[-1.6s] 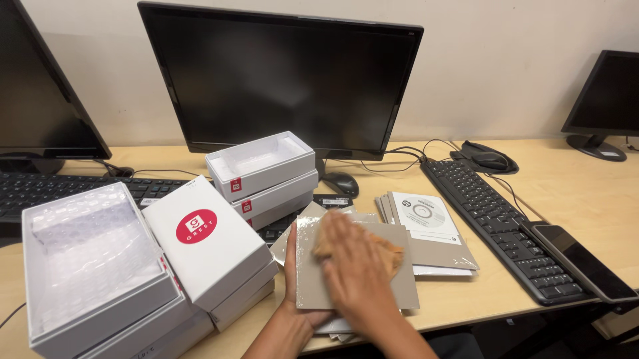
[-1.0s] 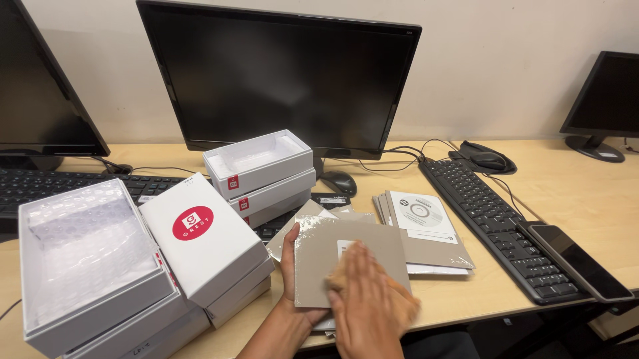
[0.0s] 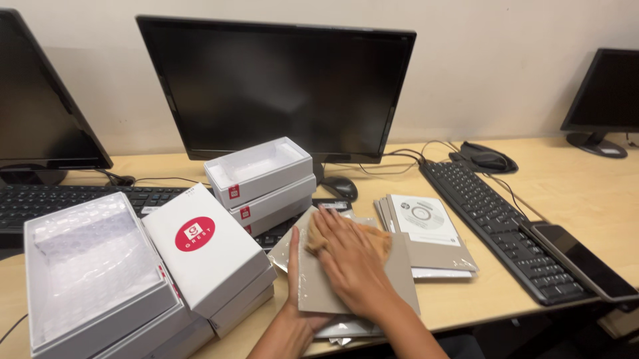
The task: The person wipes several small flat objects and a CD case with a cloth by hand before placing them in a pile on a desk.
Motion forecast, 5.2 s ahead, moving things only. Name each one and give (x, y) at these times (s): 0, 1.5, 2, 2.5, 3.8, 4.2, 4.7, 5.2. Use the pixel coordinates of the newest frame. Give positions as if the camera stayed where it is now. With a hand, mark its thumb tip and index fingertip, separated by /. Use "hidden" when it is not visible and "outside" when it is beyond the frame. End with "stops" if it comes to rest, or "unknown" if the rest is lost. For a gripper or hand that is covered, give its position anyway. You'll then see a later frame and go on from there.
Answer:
tan cleaning cloth: (351, 237) (394, 260) (350, 278) (396, 277) (409, 279) (335, 280) (407, 226) (377, 238)
plastic-wrapped cardboard CD sleeve: (358, 272) (351, 271) (358, 272) (354, 271) (353, 273) (359, 276) (374, 267) (391, 258)
left hand: (291, 232)/(341, 220) (294, 231)/(355, 226) (295, 233)/(346, 225) (298, 230)/(355, 225) (299, 231)/(358, 230) (295, 231)/(348, 232) (349, 243)/(366, 244) (350, 272)/(362, 249)
right hand: (320, 257)/(312, 219) (365, 257)/(377, 224) (314, 290)/(320, 243) (360, 262)/(385, 233) (375, 263)/(401, 237) (296, 288)/(310, 242) (403, 244)/(408, 206) (341, 258)/(341, 223)

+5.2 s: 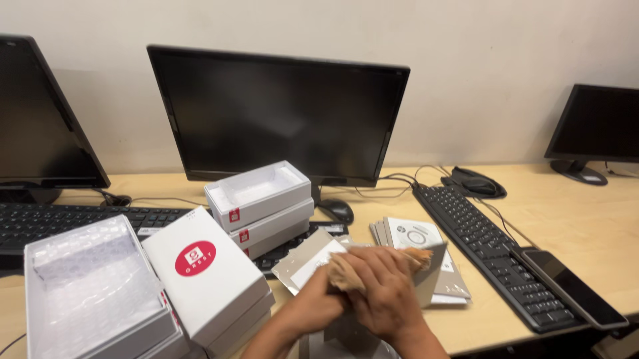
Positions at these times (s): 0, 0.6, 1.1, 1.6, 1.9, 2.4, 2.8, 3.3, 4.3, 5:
tan cleaning cloth: (377, 265) (351, 266) (380, 256) (425, 255) (351, 281) (377, 270) (419, 245) (424, 260) (447, 193) (393, 221)
plastic-wrapped cardboard CD sleeve: (389, 284) (394, 288) (387, 292) (382, 299) (397, 295) (395, 291) (379, 292) (386, 303) (413, 269) (378, 267)
left hand: (349, 298)/(360, 274) (358, 308)/(364, 281) (360, 306)/(370, 275) (361, 309)/(382, 279) (356, 314)/(366, 283) (349, 313)/(366, 293) (358, 310)/(378, 281) (363, 313)/(385, 280) (366, 314)/(371, 250) (374, 282)/(382, 278)
right hand: (343, 284)/(343, 249) (342, 277)/(331, 261) (365, 270)/(360, 249) (427, 251)/(419, 247) (321, 301)/(316, 267) (376, 280)/(378, 257) (437, 250)/(411, 232) (417, 266)/(414, 249) (450, 183)/(454, 212) (381, 223)/(385, 207)

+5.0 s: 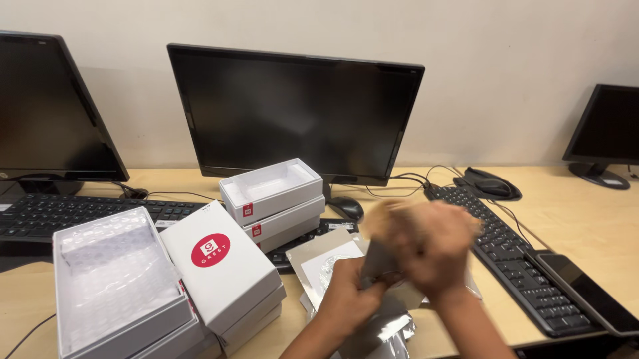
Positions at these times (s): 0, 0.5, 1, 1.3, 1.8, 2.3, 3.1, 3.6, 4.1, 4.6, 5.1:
tan cleaning cloth: (409, 219) (426, 215) (403, 226) (402, 225) (449, 213) (397, 216) (373, 254) (445, 219) (376, 252) (419, 246) (433, 237)
plastic-wrapped cardboard CD sleeve: (391, 265) (404, 266) (387, 273) (390, 270) (406, 259) (414, 266) (408, 281) (397, 283) (416, 279) (400, 280) (401, 283)
left hand: (388, 280)/(395, 276) (393, 279)/(398, 276) (391, 281)/(391, 282) (385, 284)/(384, 277) (400, 276)/(404, 270) (392, 288)/(392, 255) (375, 294)/(377, 287) (383, 297)/(380, 286) (372, 294)/(370, 269) (384, 297)/(384, 283) (385, 295)/(380, 280)
right hand: (397, 221)/(402, 206) (424, 210)/(424, 202) (387, 228)/(393, 212) (382, 231)/(388, 214) (469, 205)/(445, 213) (395, 222)/(403, 212) (374, 249)/(378, 235) (496, 217)/(447, 207) (366, 251)/(369, 243) (410, 243)/(409, 239) (434, 236)/(433, 235)

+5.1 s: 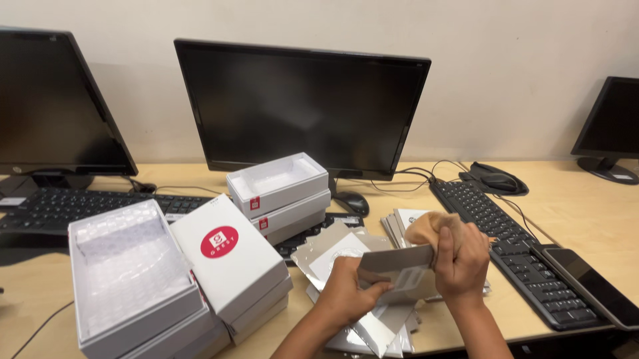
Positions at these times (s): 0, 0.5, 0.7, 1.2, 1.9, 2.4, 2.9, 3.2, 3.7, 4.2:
tan cleaning cloth: (437, 229) (411, 236) (456, 217) (482, 251) (430, 215) (440, 215) (372, 298) (389, 212) (418, 224) (516, 232)
plastic-wrapped cardboard CD sleeve: (405, 275) (399, 271) (410, 273) (401, 268) (395, 258) (386, 257) (376, 245) (393, 269) (385, 255) (461, 235)
left hand: (390, 287)/(385, 272) (385, 285)/(386, 279) (393, 286)/(389, 277) (388, 275)/(377, 263) (340, 232)/(379, 236) (334, 230)/(373, 235) (328, 227)/(378, 230) (351, 241)/(394, 239) (345, 236)/(385, 231) (422, 295)/(406, 251)
right hand: (438, 228)/(437, 227) (405, 236)/(407, 228) (476, 221)/(457, 227) (503, 252)/(468, 256) (416, 231)/(426, 208) (428, 230)/(430, 222) (388, 308)/(370, 275) (381, 238)/(383, 213) (408, 230)/(412, 221) (487, 232)/(490, 238)

